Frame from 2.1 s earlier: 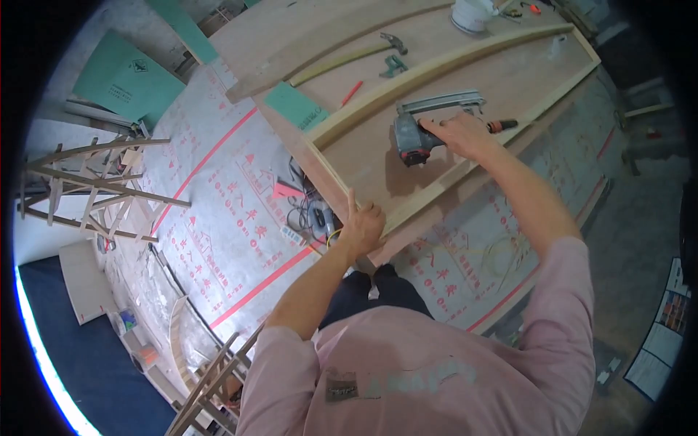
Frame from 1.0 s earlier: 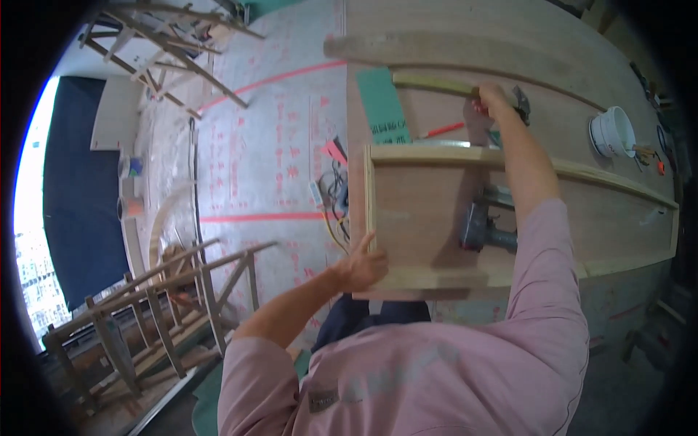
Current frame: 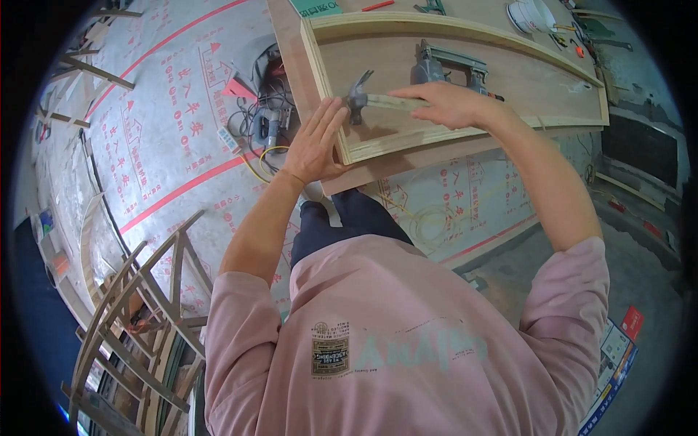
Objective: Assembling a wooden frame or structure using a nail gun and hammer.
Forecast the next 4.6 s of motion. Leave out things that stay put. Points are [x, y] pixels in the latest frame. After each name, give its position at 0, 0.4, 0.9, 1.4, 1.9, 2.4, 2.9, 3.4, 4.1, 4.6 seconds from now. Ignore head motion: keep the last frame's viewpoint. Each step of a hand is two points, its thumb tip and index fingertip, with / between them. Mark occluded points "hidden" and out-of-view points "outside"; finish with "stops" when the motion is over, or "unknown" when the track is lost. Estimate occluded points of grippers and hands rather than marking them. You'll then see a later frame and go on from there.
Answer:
claw hammer with wooden handle: [420, 106] [418, 98] [422, 116] [423, 114] [422, 114] [424, 112] [421, 108] [460, 59] outside outside
left hand: [350, 164]/[346, 109] [352, 161]/[346, 109] [351, 164]/[351, 113] [350, 164]/[353, 118] [349, 161]/[351, 117] [338, 165]/[351, 123] [338, 164]/[350, 125] [349, 174]/[352, 149] [340, 175]/[353, 145] [344, 160]/[333, 143]
right hand: [409, 109]/[383, 87] [410, 112]/[384, 96] [401, 126]/[376, 111] [402, 124]/[375, 112] [397, 124]/[369, 109] [403, 124]/[374, 109] [403, 128]/[374, 111] [458, 81]/[434, 54] outside [445, 3]/outside

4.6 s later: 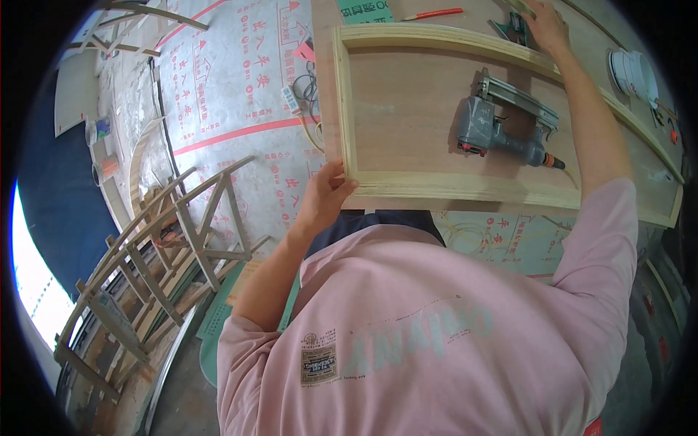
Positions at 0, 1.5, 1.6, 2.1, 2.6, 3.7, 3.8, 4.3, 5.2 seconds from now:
grey pneumatic nail gun: [502, 125] [502, 125] [502, 125] [496, 114] [324, 272] [294, 238] stops
claw hammer with wooden handle: [528, 11] [551, 58] stops
left hand: [355, 183]/[351, 160] [357, 180]/[362, 158] [355, 182]/[359, 159] [343, 219]/[346, 205] [341, 264]/[370, 247] [294, 216]/[298, 219] [294, 217]/[300, 219] [301, 215]/[314, 212] [305, 214]/[316, 213]
right hand: [526, 16]/outside [403, 173]/[403, 163] [401, 181]/[400, 169] [498, 133]/[504, 116] [365, 273]/[365, 258] [401, 181]/[407, 167] [401, 181]/[407, 167] [407, 179]/[410, 165] [409, 178]/[412, 165]

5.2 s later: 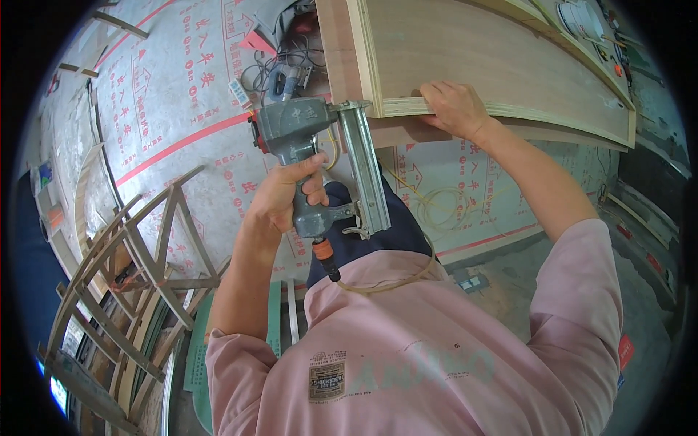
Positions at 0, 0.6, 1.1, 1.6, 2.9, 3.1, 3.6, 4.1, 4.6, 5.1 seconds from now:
grey pneumatic nail gun: [314, 166] [313, 173] [322, 174] [318, 183] [310, 188] [312, 191] [327, 187] [511, 86] [508, 69] [507, 62]
claw hammer with wooden handle: [542, 13] [542, 13] [542, 13] [542, 13] [542, 13] [542, 13] [542, 13] [542, 13] [542, 13] outside
left hand: [319, 152]/[328, 155] [302, 155]/[301, 171] [306, 160]/[304, 173] [299, 165]/[299, 181] [297, 178]/[295, 191] [297, 176]/[298, 190] [316, 169]/[328, 183] [376, 135]/[373, 98] [357, 131]/[368, 101] [362, 130]/[372, 102]
right hand: [423, 114]/[428, 97] [418, 114]/[427, 95] [411, 114]/[420, 95] [384, 110]/[402, 95] [373, 98]/[381, 102] [373, 97]/[378, 98] [376, 189]/[380, 173] [525, 111]/[519, 91] [508, 97]/[504, 82] outside

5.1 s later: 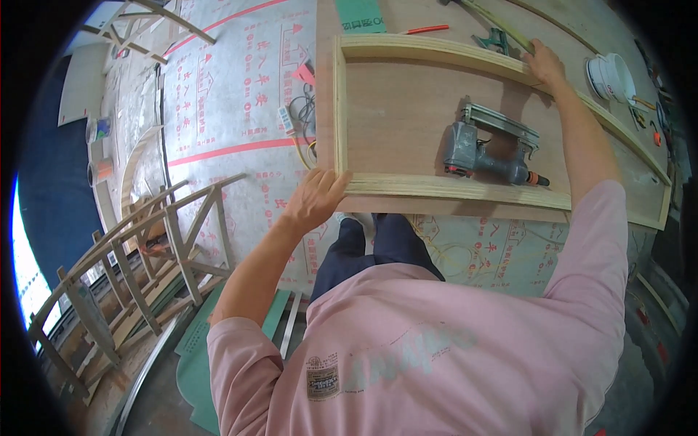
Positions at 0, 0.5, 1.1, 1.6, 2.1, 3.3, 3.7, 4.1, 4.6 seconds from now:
claw hammer with wooden handle: [504, 26] [492, 130] [415, 179] [423, 153] [427, 211] [348, 253] [375, 185] [372, 175] [381, 160]
left hand: [341, 194]/[348, 174] [344, 189]/[351, 168] [349, 178]/[349, 155] [351, 101]/[346, 91] [348, 103]/[339, 85] [353, 94]/[343, 88] stops
right hand: [521, 48]/[531, 40] [494, 112]/[495, 92] [427, 166]/[408, 145] [426, 168]/[405, 146] [444, 234]/[449, 220] [432, 220]/[432, 206] [420, 155]/[404, 140] [417, 149]/[401, 134] [418, 144]/[402, 128]

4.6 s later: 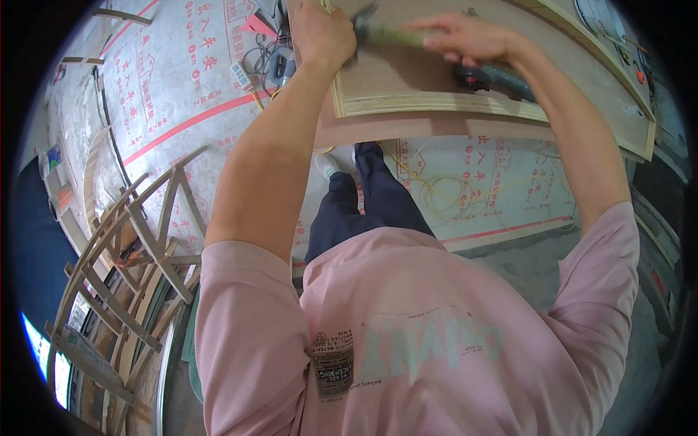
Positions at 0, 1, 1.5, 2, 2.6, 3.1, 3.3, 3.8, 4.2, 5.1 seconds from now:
claw hammer with wooden handle: [434, 40] [485, 97] [478, 113] [461, 123] [438, 144] [424, 136] [424, 136] [423, 135] [429, 129] [443, 141]
left hand: [333, 10]/[319, 2] [337, 108]/[344, 86] [337, 111]/[344, 86] [344, 98]/[324, 53] [335, 20]/[327, 6] [342, 18]/outside [343, 19]/outside [342, 19]/outside [340, 50]/[336, 36] [340, 44]/[327, 11]
right hand: [426, 55]/[399, 41] [482, 109]/[473, 72] [474, 130]/[472, 90] [456, 143]/[458, 100] [441, 169]/[446, 125] [434, 166]/[421, 128] [435, 158]/[415, 121] [438, 160]/[415, 124] [438, 154]/[422, 112] [449, 162]/[443, 119]

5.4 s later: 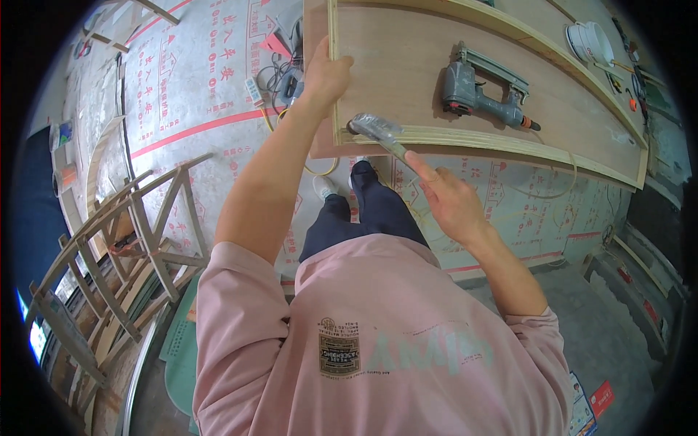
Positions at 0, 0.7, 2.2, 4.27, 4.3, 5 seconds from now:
grey pneumatic nail gun: [483, 88] [483, 88] [483, 88] [523, 180] [517, 200] [292, 266]
claw hammer with wooden handle: [414, 163] [410, 155] [453, 106] hidden hidden [519, 15]
left hand: [347, 62]/[337, 45] [348, 57]/[342, 41] [345, 122]/[336, 94] [326, 106]/[350, 128] [328, 105]/[353, 126] [337, 84]/[378, 124]
right hand: [422, 188]/[407, 155] [429, 184]/[408, 153] [460, 129]/[460, 90] [531, 191]/[538, 160] [518, 217]/[531, 187] [276, 276]/[295, 270]

